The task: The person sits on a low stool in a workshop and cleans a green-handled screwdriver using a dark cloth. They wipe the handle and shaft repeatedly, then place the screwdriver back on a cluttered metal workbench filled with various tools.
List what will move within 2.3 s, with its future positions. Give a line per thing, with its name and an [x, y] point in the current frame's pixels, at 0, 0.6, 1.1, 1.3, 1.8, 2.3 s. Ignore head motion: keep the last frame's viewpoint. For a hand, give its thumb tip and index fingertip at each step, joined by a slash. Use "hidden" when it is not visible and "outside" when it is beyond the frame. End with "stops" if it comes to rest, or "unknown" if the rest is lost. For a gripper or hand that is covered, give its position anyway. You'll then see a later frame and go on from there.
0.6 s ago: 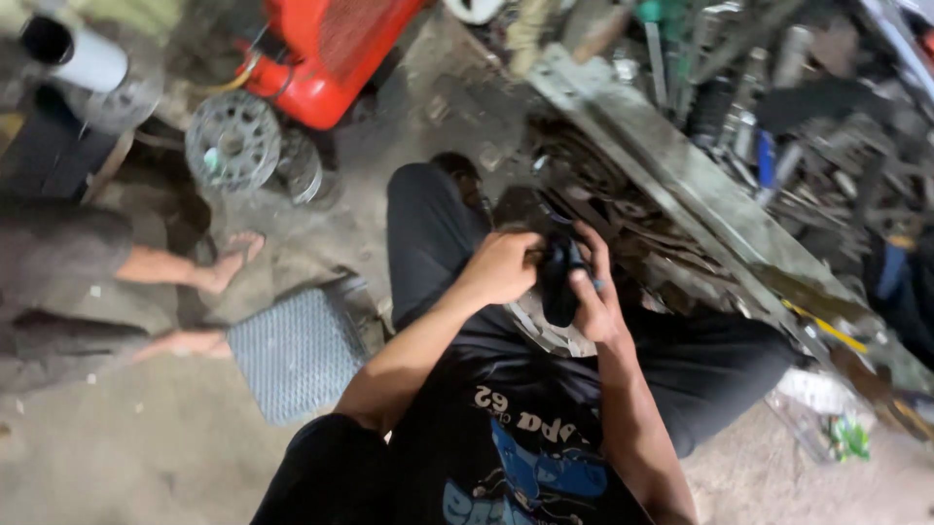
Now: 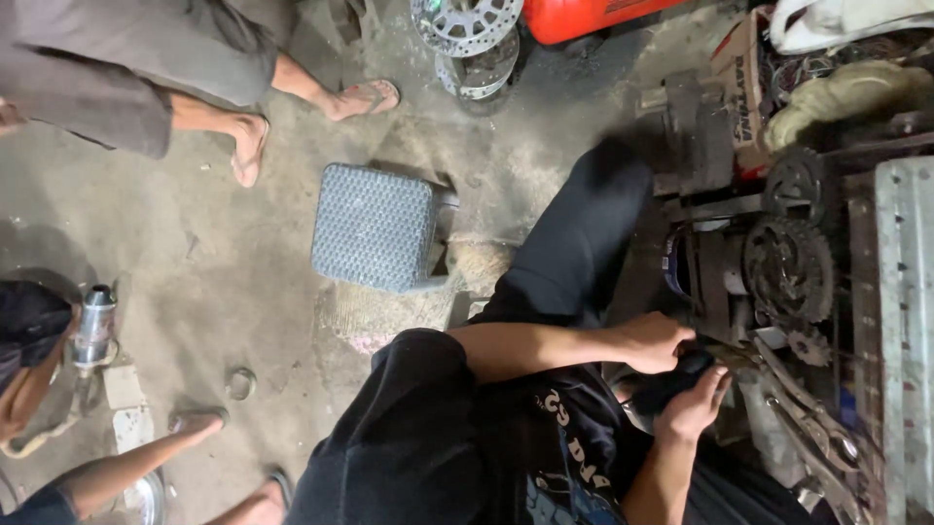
dark cloth: [674, 379] [662, 387] [687, 394] [683, 385] [662, 367] [671, 389]
screwdriver: hidden hidden [686, 426] [683, 408] [677, 364] [671, 324]
left hand: [672, 356]/[695, 342] [683, 368]/[694, 360] [717, 381]/[726, 372] [714, 371]/[717, 361] [692, 338]/[672, 332] [696, 304]/[678, 313]
right hand: [727, 372]/[716, 354] [682, 374]/[684, 370] [704, 384]/[709, 379] [693, 369]/[707, 365] [656, 369]/[681, 358] [666, 386]/[678, 389]

